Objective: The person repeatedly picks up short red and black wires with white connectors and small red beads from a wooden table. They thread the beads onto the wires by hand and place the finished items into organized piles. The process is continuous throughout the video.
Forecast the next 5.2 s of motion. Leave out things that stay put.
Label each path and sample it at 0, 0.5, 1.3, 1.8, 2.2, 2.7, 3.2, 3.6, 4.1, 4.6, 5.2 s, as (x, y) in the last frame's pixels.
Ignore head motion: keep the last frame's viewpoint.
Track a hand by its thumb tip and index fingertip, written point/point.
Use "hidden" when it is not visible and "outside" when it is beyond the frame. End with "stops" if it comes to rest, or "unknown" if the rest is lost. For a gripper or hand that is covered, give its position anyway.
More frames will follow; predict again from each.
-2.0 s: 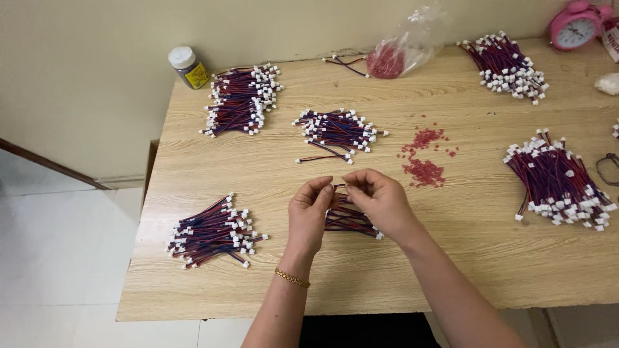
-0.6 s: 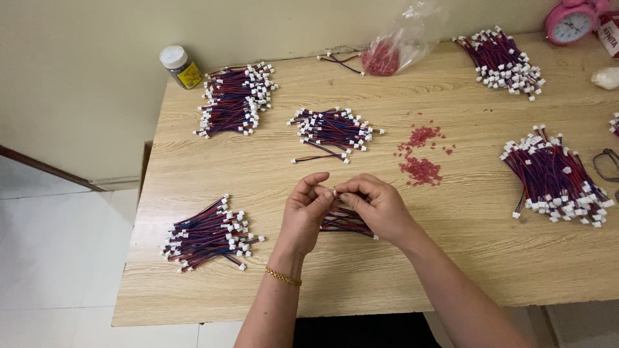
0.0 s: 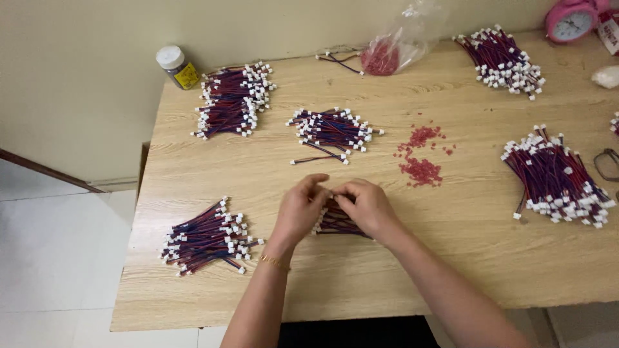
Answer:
short wire with white connectors: (317, 159) (320, 156) (348, 180) (348, 186) (350, 187) (350, 185) (376, 191) (357, 193) (350, 191) (356, 192) (360, 187)
left hand: (328, 191)/(328, 177) (297, 160)/(295, 159) (317, 189)/(319, 186) (322, 196)/(318, 187) (321, 193)/(321, 188) (327, 194)/(325, 190) (355, 193)/(354, 187) (333, 197)/(332, 193) (327, 192)/(329, 184) (325, 197)/(325, 190) (329, 199)/(323, 186)
right hand: (338, 198)/(333, 191) (412, 191)/(412, 179) (416, 185)/(413, 181) (400, 189)/(403, 183) (396, 187)/(401, 188) (402, 187)/(402, 182) (374, 222)/(371, 213) (382, 213)/(385, 205) (380, 204)/(383, 200) (351, 194)/(348, 194) (344, 196)/(342, 194)

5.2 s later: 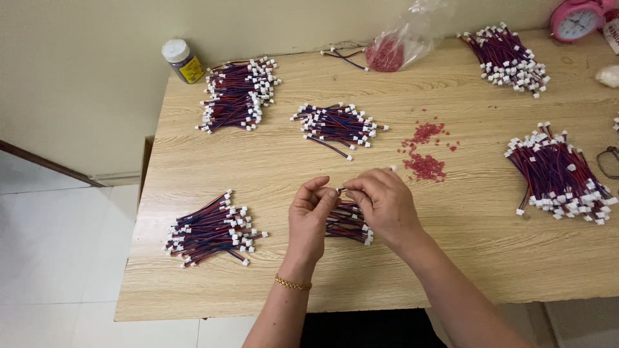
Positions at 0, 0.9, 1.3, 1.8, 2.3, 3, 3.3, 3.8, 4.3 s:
short wire with white connectors: (364, 181) (359, 197) (359, 201) (360, 204) (356, 202) (342, 202) stops
short wire with white connectors: (329, 145) (329, 145) (329, 145) (329, 145) (329, 145) (330, 143) (330, 144) (321, 171) (339, 187)
left hand: (333, 192)/(327, 179) (337, 197)/(331, 183) (337, 198)/(330, 181) (340, 203)/(336, 189) (335, 201)/(331, 182) (310, 138)/(304, 132) (310, 144)/(304, 141) (299, 176)/(296, 173) (314, 190)/(313, 186)
right hand: (348, 188)/(346, 187) (345, 199)/(340, 192) (345, 201)/(340, 194) (341, 205)/(340, 199) (344, 207)/(338, 198) (377, 188)/(374, 179) (405, 181)/(413, 173) (410, 175)/(414, 177) (407, 183)/(410, 173)

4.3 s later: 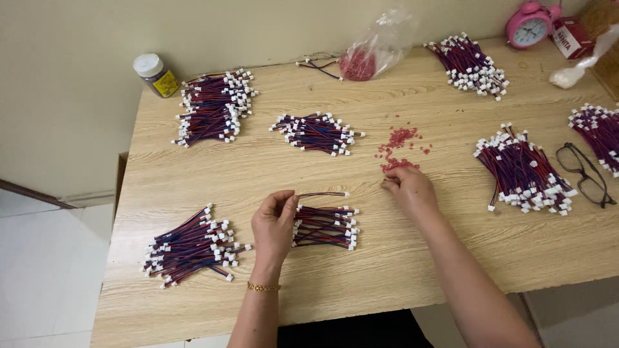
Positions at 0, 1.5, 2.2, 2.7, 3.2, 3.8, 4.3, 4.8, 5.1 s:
short wire with white connectors: (320, 193) (331, 196) (331, 203) (330, 209) (331, 209) (318, 195) stops
short wire with white connectors: hidden hidden hidden hidden hidden hidden hidden (318, 127) (313, 142)
left hand: (296, 197)/(294, 193) (307, 203)/(300, 190) (311, 203)/(305, 189) (308, 208)/(302, 191) (311, 208)/(307, 189) (300, 194)/(301, 186) (305, 127)/(311, 120) (300, 128)/(299, 121) (290, 146)/(289, 141)
right hand: (385, 186)/(387, 176) (316, 200)/(315, 200) (315, 205)/(311, 204) (317, 210)/(315, 207) (318, 211)/(314, 207) (331, 198)/(327, 191) (391, 173)/(389, 166) (373, 154)/(378, 156) (367, 153)/(370, 152)

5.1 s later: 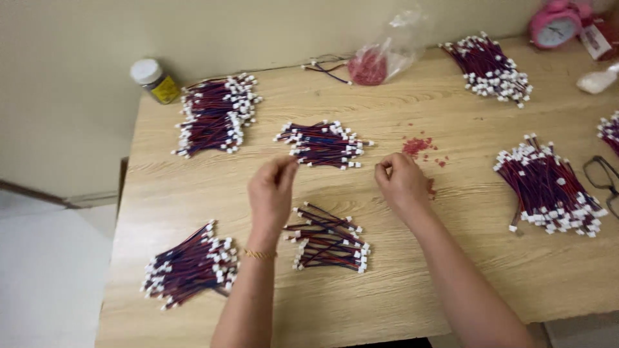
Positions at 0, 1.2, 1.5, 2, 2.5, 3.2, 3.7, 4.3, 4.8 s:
short wire with white connectors: (321, 159) (359, 215) (351, 223) (346, 222) (345, 228) hidden hidden hidden hidden
short wire with white connectors: hidden hidden hidden hidden hidden (334, 163) (333, 164) (324, 171) (355, 205)
left hand: (297, 164)/(296, 159) (327, 222)/(319, 201) (326, 223)/(318, 199) (321, 218)/(313, 195) (326, 228)/(325, 208) (309, 178)/(307, 167) (312, 168)/(310, 163) (309, 180)/(305, 175) (319, 204)/(320, 196)
right hand: (379, 169)/(383, 168) (329, 226)/(332, 225) (330, 227)/(330, 222) (326, 220)/(322, 217) (331, 229)/(327, 221) (406, 173)/(406, 166) (392, 167)/(399, 165) (351, 187)/(349, 175) (336, 215)/(333, 208)

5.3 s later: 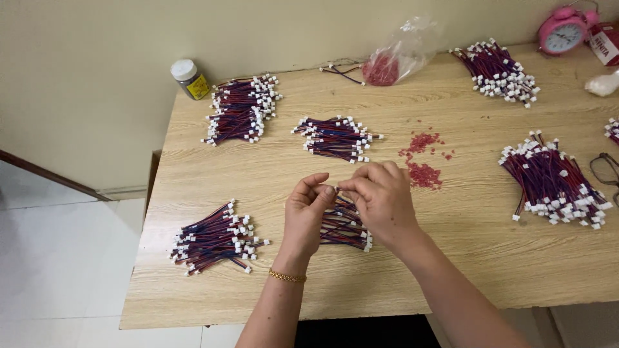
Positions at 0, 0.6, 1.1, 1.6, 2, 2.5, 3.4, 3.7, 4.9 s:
short wire with white connectors: (364, 181) (351, 193) (349, 187) (351, 187) (353, 186) (354, 189) (376, 194) (375, 205) (352, 205)
left hand: (332, 189)/(327, 175) (328, 193)/(323, 178) (324, 188)/(326, 180) (325, 188)/(327, 181) (327, 188)/(325, 178) (330, 189)/(328, 180) (347, 198)/(339, 183) (349, 203)/(342, 186) (334, 204)/(335, 191)
right hand: (343, 187)/(344, 187) (335, 194)/(333, 191) (355, 179)/(355, 172) (352, 181)/(353, 178) (347, 183)/(347, 180) (350, 183)/(353, 179) (358, 199)/(355, 197) (355, 207)/(352, 201) (342, 210)/(338, 208)

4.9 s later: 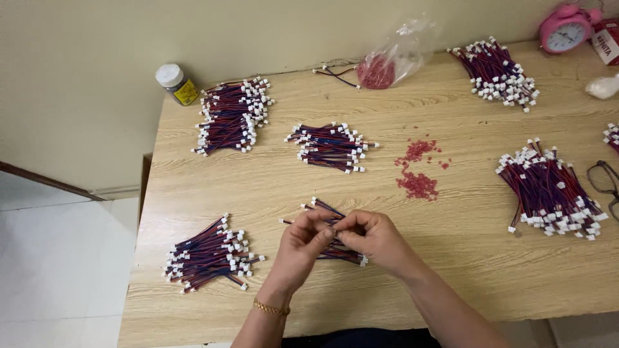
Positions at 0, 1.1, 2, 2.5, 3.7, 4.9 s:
short wire with white connectors: hidden (336, 148) (340, 175) (359, 188) (366, 197) (354, 226)
left hand: (331, 230)/(331, 216) (314, 152)/(316, 146) (313, 181)/(312, 175) (328, 196)/(331, 186) (336, 203)/(329, 184) (334, 227)/(329, 198)
right hand: (338, 233)/(335, 231) (407, 195)/(402, 184) (394, 189)/(400, 190) (363, 196)/(358, 190) (345, 204)/(345, 201) (342, 234)/(339, 226)

